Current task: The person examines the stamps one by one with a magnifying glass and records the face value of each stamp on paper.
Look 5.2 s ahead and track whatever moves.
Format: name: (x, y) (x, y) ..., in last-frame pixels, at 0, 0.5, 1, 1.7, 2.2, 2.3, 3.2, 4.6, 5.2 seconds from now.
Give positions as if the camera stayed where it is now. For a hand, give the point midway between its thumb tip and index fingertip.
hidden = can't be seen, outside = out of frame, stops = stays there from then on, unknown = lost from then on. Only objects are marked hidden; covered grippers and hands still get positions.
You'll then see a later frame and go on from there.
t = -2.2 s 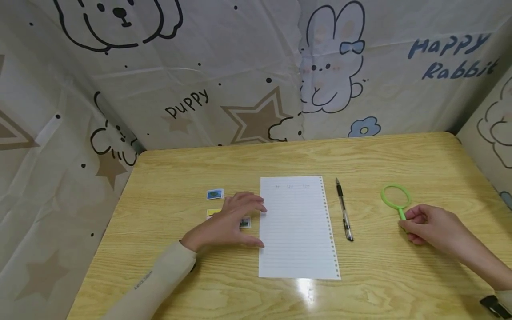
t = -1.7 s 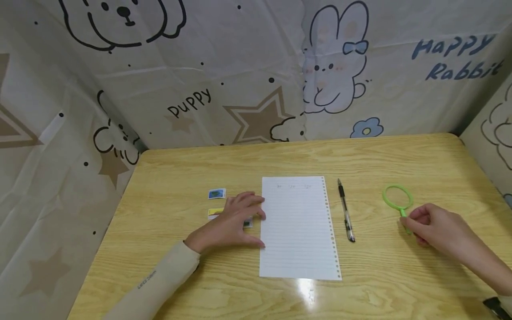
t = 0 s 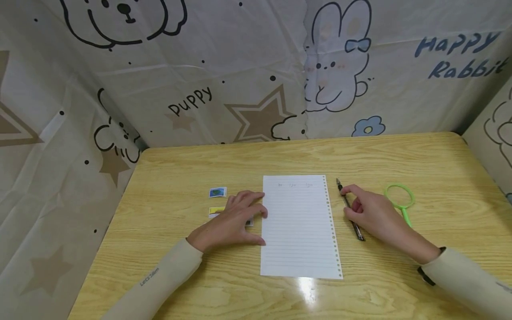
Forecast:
black and clear pen: (350, 210) (349, 186) (379, 166) (347, 170) (317, 179) (315, 181) (309, 181) (315, 181) (317, 183)
right hand: (340, 201) (345, 186) (356, 177) (317, 174) (295, 184) (293, 186) (290, 186) (293, 185) (299, 177)

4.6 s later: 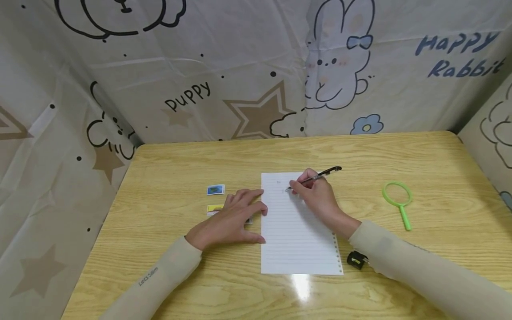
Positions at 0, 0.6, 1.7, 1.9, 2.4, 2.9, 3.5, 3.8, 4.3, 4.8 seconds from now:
black and clear pen: (314, 179) (316, 181) (335, 188) (341, 189) (354, 194) (362, 201) (362, 203) (361, 206) (358, 210) (357, 208)
left hand: (264, 227) (265, 224) (245, 200) (240, 198) (228, 192) (221, 188) stops
right hand: (293, 183) (299, 175) (326, 178) (332, 183) (342, 190) (348, 198) (349, 203) (347, 209) (343, 218) (342, 218)

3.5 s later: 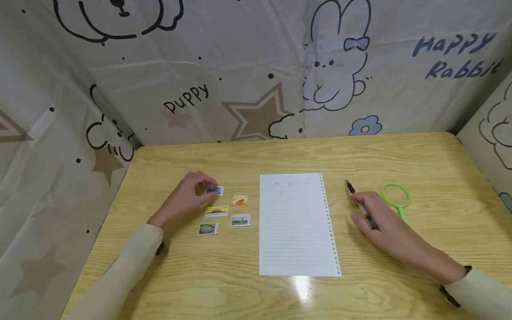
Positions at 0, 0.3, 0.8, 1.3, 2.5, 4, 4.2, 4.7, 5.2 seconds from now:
right hand: (347, 204) (345, 210) (341, 219) (340, 219) (341, 215) (395, 209) (398, 211) (399, 217) (393, 212)

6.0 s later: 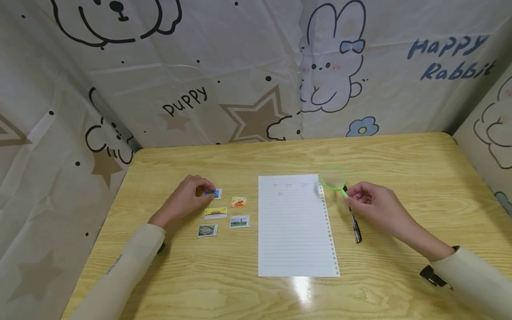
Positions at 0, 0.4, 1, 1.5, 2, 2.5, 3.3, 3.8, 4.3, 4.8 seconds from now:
green magnifying glass: (338, 184) (305, 183) (270, 185) (249, 189) (233, 194) (226, 197) (240, 186) (272, 177) (295, 177) (317, 177)
right hand: (343, 197) (313, 194) (281, 194) (260, 198) (246, 201) (239, 202) (250, 195) (278, 189) (300, 191) (319, 192)

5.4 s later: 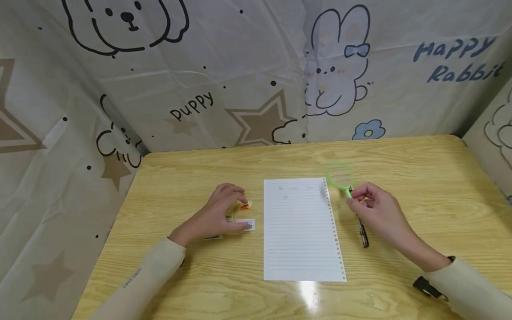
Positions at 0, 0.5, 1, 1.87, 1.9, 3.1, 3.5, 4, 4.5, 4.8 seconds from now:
black and clear pen: (360, 222) (360, 222) (360, 222) (360, 222) (360, 222) (360, 222) (360, 222) (360, 222) (370, 218) (357, 198)
green magnifying glass: (345, 184) (362, 189) (381, 195) (393, 206) (393, 206) (398, 206) stops
left hand: (247, 214) (259, 224) (265, 229) stops
right hand: (346, 197) (362, 202) (376, 210) (388, 218) (388, 218) (384, 204) (363, 204) (349, 201) (344, 200) (344, 194)

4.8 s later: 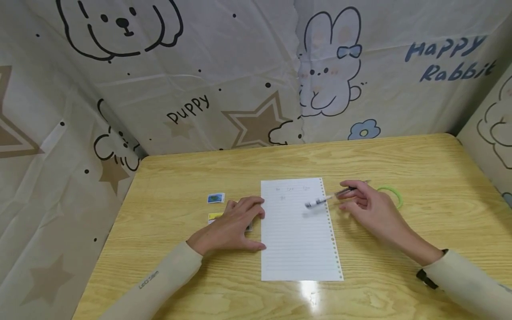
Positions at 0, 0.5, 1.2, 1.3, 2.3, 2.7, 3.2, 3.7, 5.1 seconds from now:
black and clear pen: (337, 194) (361, 168) (365, 179) (358, 179) (325, 184) (324, 183) (322, 184) (325, 184) (339, 185)
right hand: (340, 193) (346, 183) (335, 182) (330, 181) (304, 188) (303, 188) (304, 189) (306, 188) (328, 179)

